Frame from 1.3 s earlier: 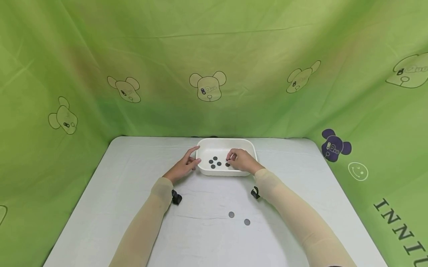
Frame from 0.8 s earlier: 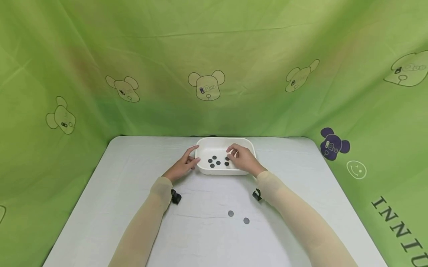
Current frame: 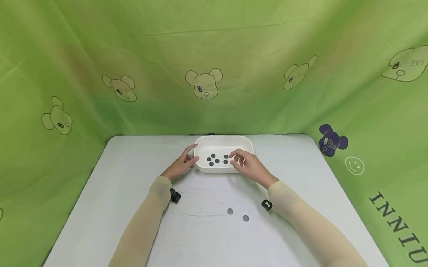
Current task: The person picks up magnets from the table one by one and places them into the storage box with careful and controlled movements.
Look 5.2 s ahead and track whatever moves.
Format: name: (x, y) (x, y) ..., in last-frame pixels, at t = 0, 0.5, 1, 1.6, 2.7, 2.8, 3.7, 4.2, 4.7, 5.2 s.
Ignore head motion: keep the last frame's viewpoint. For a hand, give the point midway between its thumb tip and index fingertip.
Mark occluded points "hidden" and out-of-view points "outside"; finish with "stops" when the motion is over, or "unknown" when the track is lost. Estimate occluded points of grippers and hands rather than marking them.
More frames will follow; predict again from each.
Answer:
right hand: (242, 160) (244, 171) (241, 188) (240, 203) (241, 211) (241, 211) (241, 213) (239, 214) (238, 215) (237, 207)

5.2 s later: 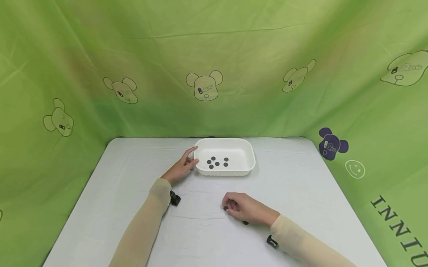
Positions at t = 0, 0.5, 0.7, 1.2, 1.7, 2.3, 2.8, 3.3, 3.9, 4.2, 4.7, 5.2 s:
dark round magnet: (226, 208) (228, 193) (229, 185) (232, 172) (233, 163) (229, 156) (227, 153) (223, 154) stops
right hand: (237, 209) (238, 194) (240, 187) (243, 174) (243, 165) (241, 157) (238, 154) (235, 155) (233, 156) stops

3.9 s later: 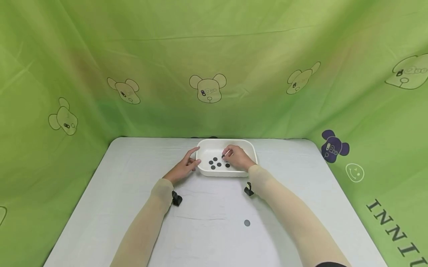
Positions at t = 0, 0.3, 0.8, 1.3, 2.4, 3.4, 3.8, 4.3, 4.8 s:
right hand: (234, 157) (234, 157) (234, 157) (233, 157) (233, 156) (240, 157) (246, 168) (253, 186) (256, 204)

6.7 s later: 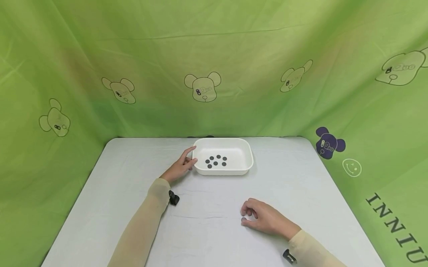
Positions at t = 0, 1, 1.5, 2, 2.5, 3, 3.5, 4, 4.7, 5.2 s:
dark round magnet: (243, 220) (244, 220) (242, 222) (240, 221) (239, 209) (238, 195) (239, 179) (237, 164) (235, 156) (233, 156)
right hand: (253, 218) (254, 221) (253, 223) (251, 222) (250, 210) (249, 197) (250, 180) (249, 165) (247, 157) (243, 157)

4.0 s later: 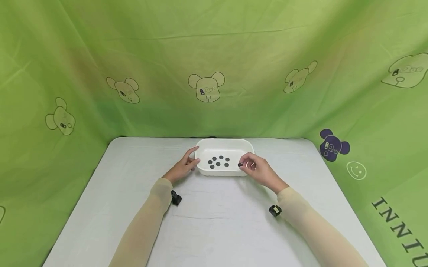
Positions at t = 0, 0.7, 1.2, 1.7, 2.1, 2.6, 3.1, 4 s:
dark round magnet: (240, 165) (238, 157) (235, 156) (232, 158) (232, 159) stops
right hand: (252, 166) (249, 158) (246, 158) (243, 158) (243, 160) stops

